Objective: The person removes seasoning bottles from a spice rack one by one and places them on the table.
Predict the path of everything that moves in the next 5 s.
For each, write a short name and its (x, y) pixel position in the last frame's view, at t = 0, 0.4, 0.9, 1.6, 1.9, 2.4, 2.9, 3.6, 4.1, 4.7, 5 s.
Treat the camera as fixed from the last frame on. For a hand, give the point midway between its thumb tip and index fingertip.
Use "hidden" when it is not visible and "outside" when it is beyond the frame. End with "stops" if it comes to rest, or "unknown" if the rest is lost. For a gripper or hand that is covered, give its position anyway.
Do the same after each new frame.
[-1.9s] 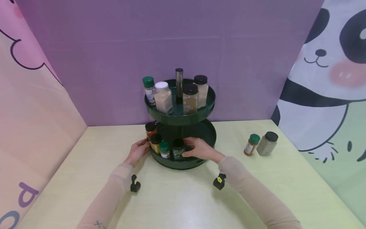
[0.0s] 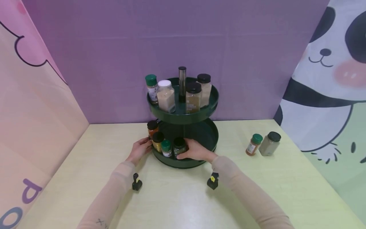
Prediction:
black-lidded jar of green herbs: (180, 148) (179, 148) (181, 146) (188, 142) (193, 139) (203, 136) (209, 134) (221, 134) (226, 136) (232, 138) (237, 141)
right hand: (177, 149) (177, 149) (179, 146) (185, 140) (191, 137) (200, 135) (205, 133) (219, 133) (224, 135) (229, 138) (234, 141)

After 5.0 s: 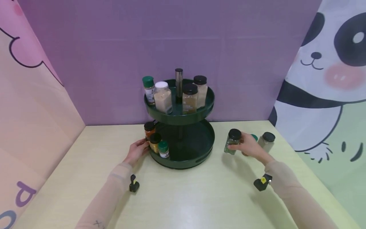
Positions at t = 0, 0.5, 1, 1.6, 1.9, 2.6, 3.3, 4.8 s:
black-lidded jar of green herbs: (233, 142) (239, 144) (244, 147) (248, 151) (251, 152) (257, 155) (263, 156) (265, 156)
right hand: (230, 142) (237, 146) (241, 146) (246, 150) (249, 150) (255, 153) (261, 154) (264, 154)

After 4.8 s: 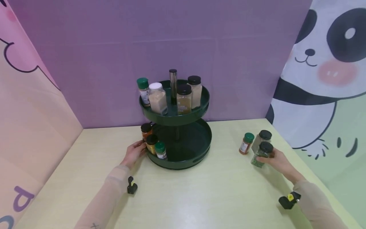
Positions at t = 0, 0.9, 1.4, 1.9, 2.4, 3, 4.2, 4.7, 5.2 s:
left hand: (145, 142) (145, 142) (145, 142) (141, 141) (139, 144) (141, 144) (150, 133) (150, 131) (151, 130)
right hand: (261, 152) (262, 149) (260, 134) (230, 132) (212, 132) (210, 135) stops

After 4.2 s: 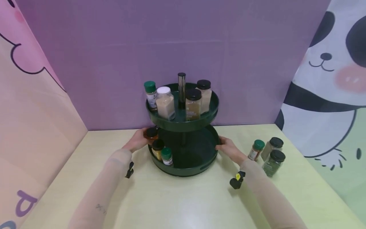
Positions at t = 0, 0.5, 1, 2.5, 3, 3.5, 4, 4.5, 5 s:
black-lidded jar of orange-red spice: (152, 136) (152, 136) (152, 135) (140, 129) (129, 132) (122, 138) (117, 141) (116, 144) (115, 145)
left hand: (155, 137) (156, 135) (157, 134) (144, 127) (133, 130) (126, 135) (122, 138) (119, 141) (118, 142)

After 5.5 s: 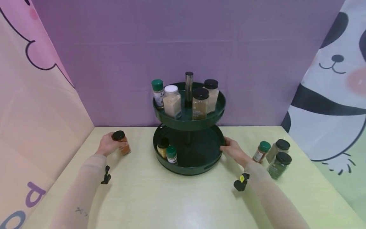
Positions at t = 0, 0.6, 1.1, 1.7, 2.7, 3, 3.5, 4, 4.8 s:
left hand: (125, 140) (125, 140) (124, 139) (124, 135) (146, 132) (155, 137) (163, 144) (166, 148) (167, 149)

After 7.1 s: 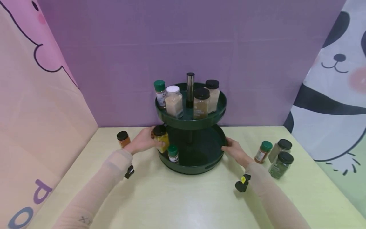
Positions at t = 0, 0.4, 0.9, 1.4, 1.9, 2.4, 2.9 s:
black-lidded jar of yellow spice: (161, 139) (157, 138) (151, 139) (145, 140) (140, 143) (134, 145) (134, 147)
left hand: (164, 135) (160, 134) (154, 137) (147, 140) (142, 142) (137, 144) (137, 146)

